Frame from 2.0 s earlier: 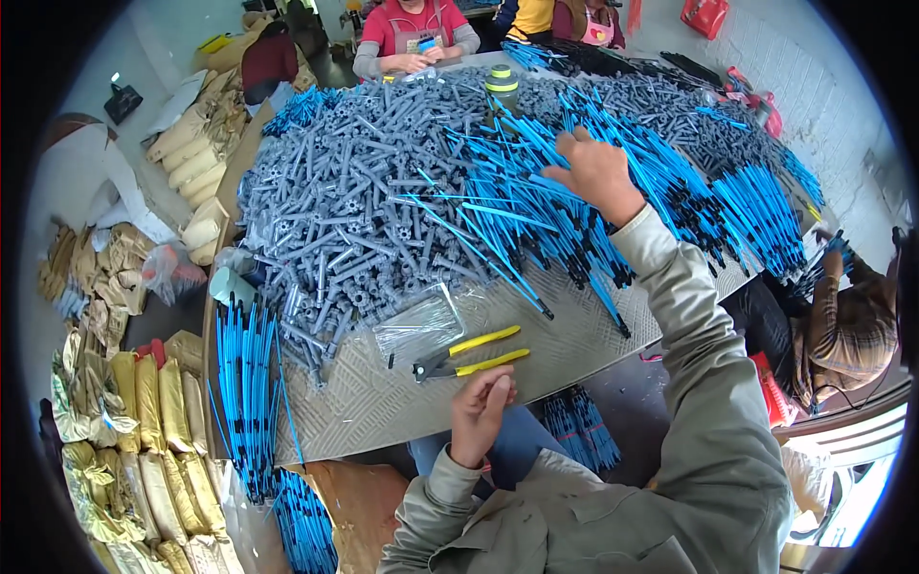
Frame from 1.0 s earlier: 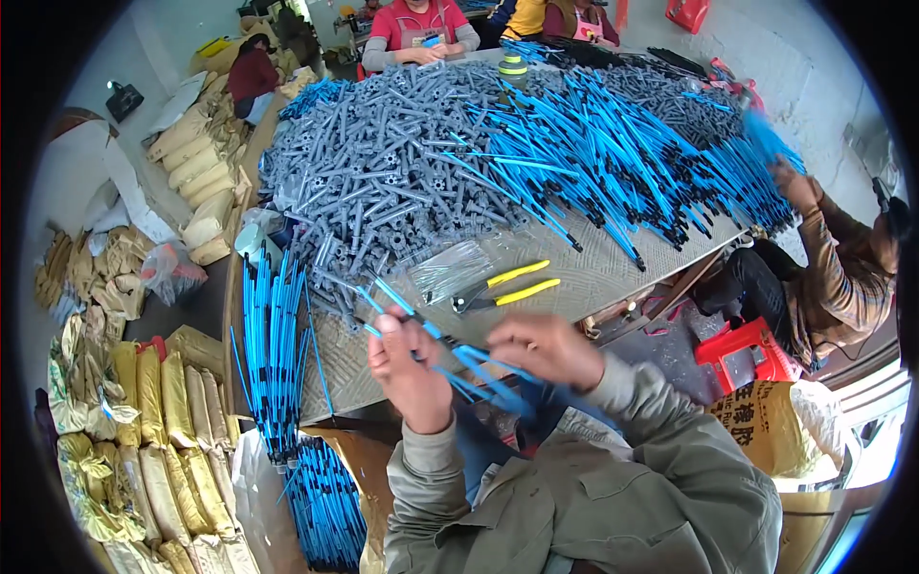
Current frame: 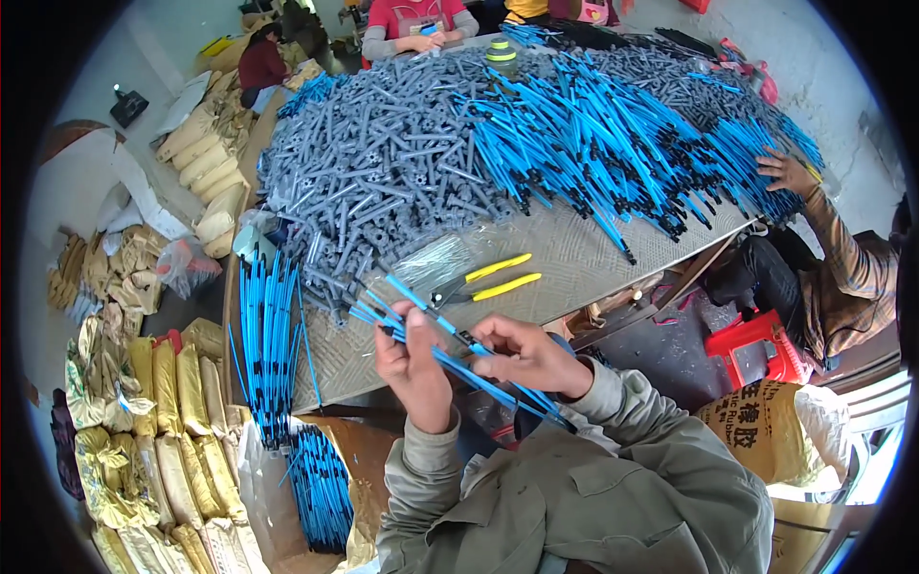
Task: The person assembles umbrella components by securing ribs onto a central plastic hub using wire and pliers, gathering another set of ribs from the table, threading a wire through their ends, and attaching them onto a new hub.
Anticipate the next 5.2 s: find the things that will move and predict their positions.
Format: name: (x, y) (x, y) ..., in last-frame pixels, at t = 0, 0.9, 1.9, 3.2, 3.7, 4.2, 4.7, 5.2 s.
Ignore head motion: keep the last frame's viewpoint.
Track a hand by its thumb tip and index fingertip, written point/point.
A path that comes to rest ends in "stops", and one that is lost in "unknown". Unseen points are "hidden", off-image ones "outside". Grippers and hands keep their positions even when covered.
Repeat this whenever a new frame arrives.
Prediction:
bundle of blue umbrella ribs with black tips: (452, 359) (404, 347) (422, 341) (411, 348) (414, 373) (413, 442) (490, 381) (463, 347)
left hand: (412, 319)/(409, 306) (391, 325)/(394, 292) (364, 327)/(348, 301) (392, 311)/(375, 299) (301, 382)/(296, 346) (314, 443)/(325, 421) (476, 372)/(493, 362) (447, 339)/(440, 316)
right hand: (483, 354)/(482, 342) (502, 224)/(524, 210) (548, 201)/(547, 198) (527, 382)/(530, 370) (580, 310)/(564, 302) (612, 102)/(623, 105) (674, 72)/(673, 68) (542, 328)/(535, 312)

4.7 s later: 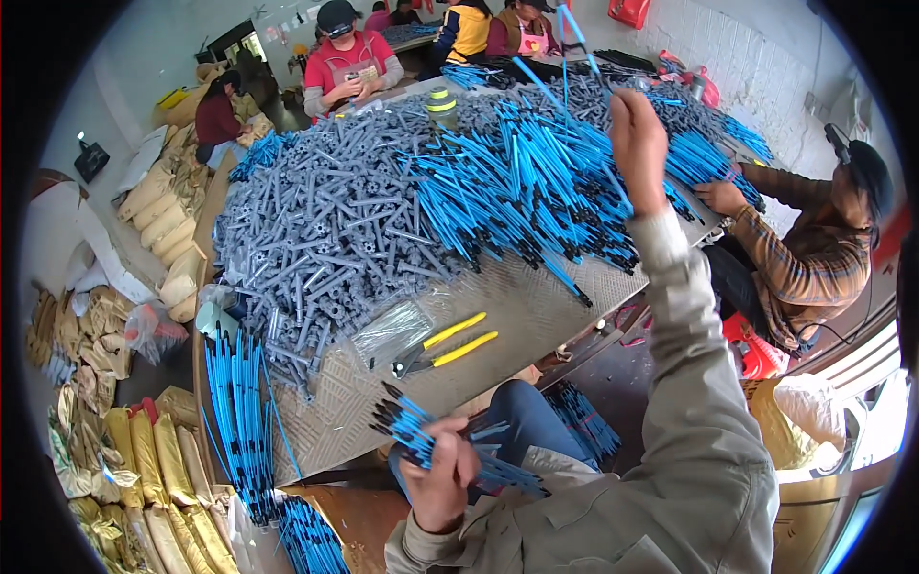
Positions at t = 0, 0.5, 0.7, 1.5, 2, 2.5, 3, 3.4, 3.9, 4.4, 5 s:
bundle of blue umbrella ribs with black tips: (457, 448) (426, 419) (415, 429) (422, 404) (395, 442) (369, 463) (393, 459) (397, 437) (408, 430) (403, 459) (402, 441)
left hand: (442, 442)/(457, 429) (410, 413)/(401, 390) (383, 429)/(376, 403) (407, 390)/(402, 352) (363, 449)/(361, 426) (316, 502)/(311, 482) (382, 463)/(387, 451) (381, 440)/(389, 427) (413, 417)/(428, 402) (394, 447)/(402, 429) (436, 423)/(418, 425)
right hand: (611, 108)/(609, 104) (500, 391)/(491, 378) (551, 157)/(548, 153) (524, 337)/(530, 317) (484, 352)/(475, 345) (538, 126)/(548, 124) (544, 129)/(554, 130) (521, 145)/(532, 143) (628, 197)/(608, 199) (453, 422)/(442, 414) (459, 414)/(441, 397)

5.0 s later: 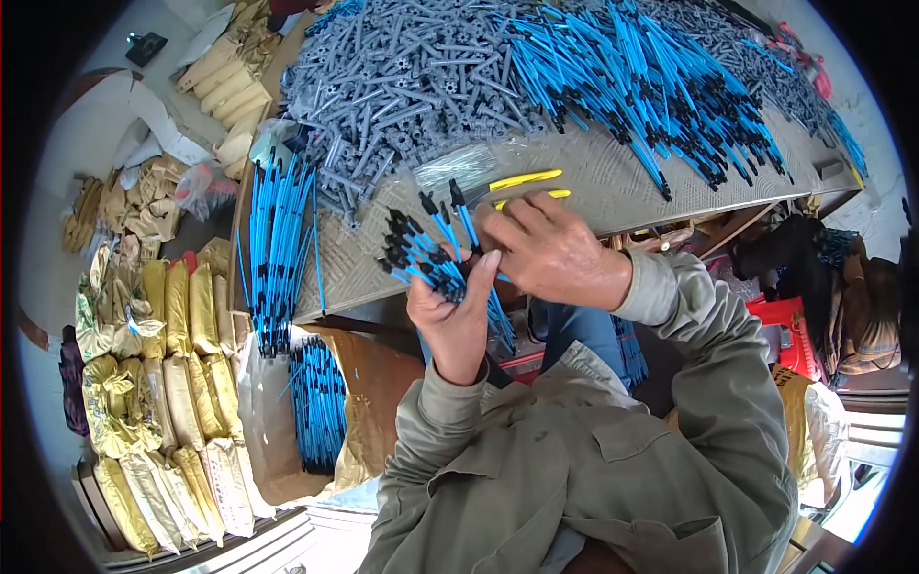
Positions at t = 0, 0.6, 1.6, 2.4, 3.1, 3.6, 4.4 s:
bundle of blue umbrella ribs with black tips: (442, 270) (448, 279) (495, 297) (416, 344) (351, 282) (390, 441) (410, 289)
yellow-handled pliers: (510, 191) (509, 191) (553, 183) stops
left hand: (487, 255)/(465, 252) (475, 280)/(470, 267) (519, 321)/(518, 306) (452, 358)/(457, 326) (383, 294)/(405, 259) (318, 434)/(369, 395) (438, 316)/(441, 293)
right hand: (512, 257)/(498, 232) (537, 204)/(526, 173) (485, 321)/(485, 300) (477, 191)/(479, 184) (481, 299)/(429, 345) (486, 349)/(398, 335) (471, 166)/(474, 164)

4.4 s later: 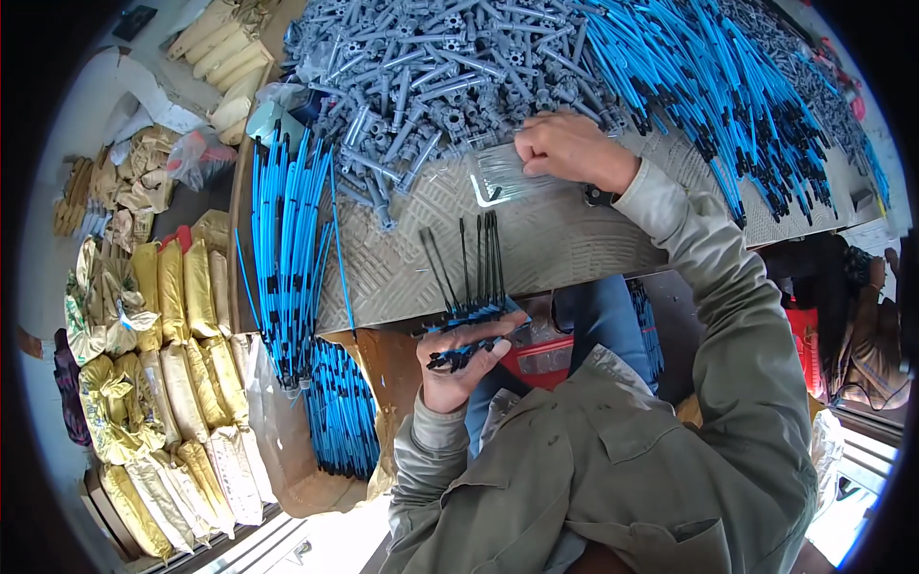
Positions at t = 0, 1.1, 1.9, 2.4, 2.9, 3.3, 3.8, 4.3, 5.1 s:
bundle of blue umbrella ribs with black tips: (471, 319) (464, 303) stops
thin metal wire: hidden (487, 315) (478, 311) (468, 312) (475, 307) (471, 309) (475, 306) (473, 306) (450, 315)
left hand: (504, 352)/(510, 327) (480, 337)/(466, 294) (474, 338)/(462, 294) (468, 337)/(460, 295) (469, 337)/(470, 294) (470, 338)/(466, 293) (478, 334)/(482, 293) (445, 321)/(485, 294) (454, 353)/(485, 291)
right hand: (532, 158)/(536, 156) (546, 309)/(506, 300) (536, 310)/(498, 300) (529, 315)/(489, 305) (525, 308)/(495, 297) (528, 308)/(494, 296) (522, 302)/(500, 292) (523, 302)/(495, 294) (527, 319)/(459, 307)

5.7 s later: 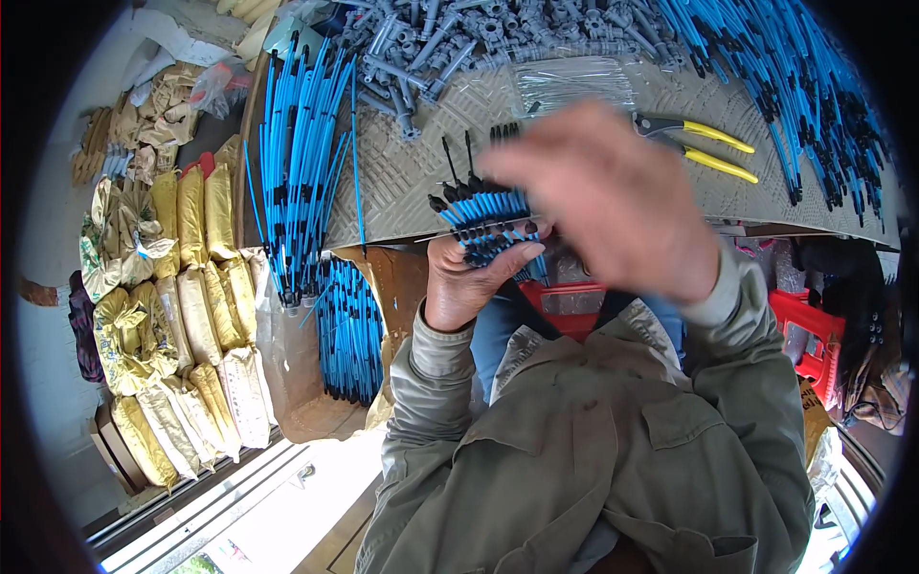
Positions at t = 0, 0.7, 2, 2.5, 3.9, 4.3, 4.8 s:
thin metal wire: (481, 228) (469, 216) (492, 216) (485, 219) (496, 246) (489, 240) (487, 242)
thin metal wire: hidden hidden (505, 169) (496, 173) (475, 189) (469, 188) (460, 191)
left hand: (531, 256)/(521, 214) (520, 240)/(515, 230) (523, 249)/(521, 219) (522, 249)/(520, 211) (525, 265)/(531, 231) (524, 258)/(530, 230) (526, 268)/(519, 238)
right hand: (559, 163)/(515, 144) (544, 136)/(539, 126) (532, 175)/(509, 166) (527, 171)/(511, 167) (488, 214)/(479, 183) (491, 195)/(494, 175) (480, 199)/(482, 177)

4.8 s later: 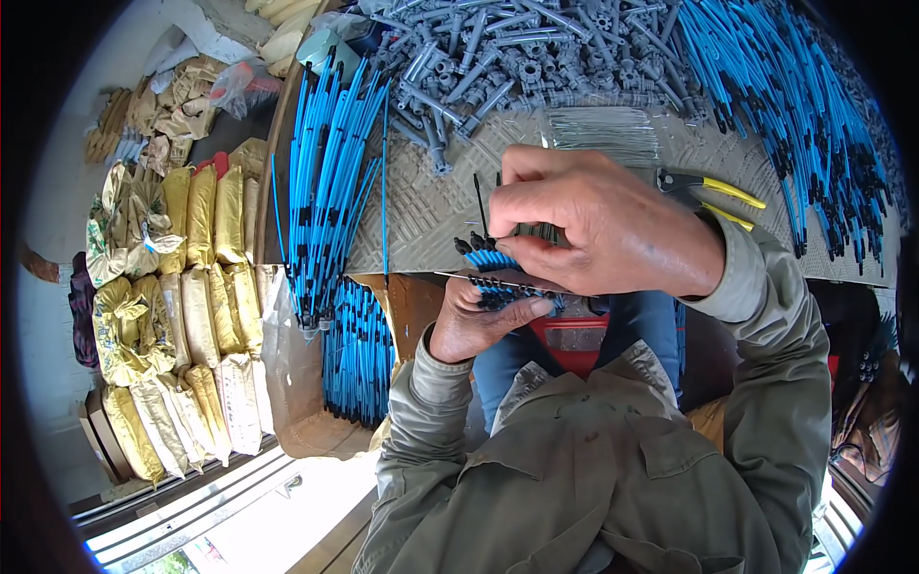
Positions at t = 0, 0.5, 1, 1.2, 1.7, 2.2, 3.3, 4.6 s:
bundle of blue umbrella ribs with black tips: (503, 264) (505, 271) (497, 274) (497, 284) (516, 288) (527, 272) (510, 283) (518, 282)
thin metal wire: (514, 287) (514, 296) (503, 302) (504, 311) (525, 312) (536, 303) (497, 327) (518, 320)
thin metal wire: (500, 241) hidden hidden hidden hidden (521, 262) (500, 277) (519, 291)
left hand: (549, 314)/(545, 286) (547, 310)/(547, 288) (536, 319)/(537, 294) (538, 325)/(537, 304) (555, 325)/(565, 303) (557, 320)/(571, 294) (535, 321)/(548, 299) (518, 353)/(535, 303)
right hand: (517, 250)/(522, 230) (500, 264)/(506, 235) (500, 278)/(482, 246) (494, 281)/(480, 255) (529, 268)/(533, 249) (620, 235)/(599, 197) (565, 242)/(545, 221) unknown

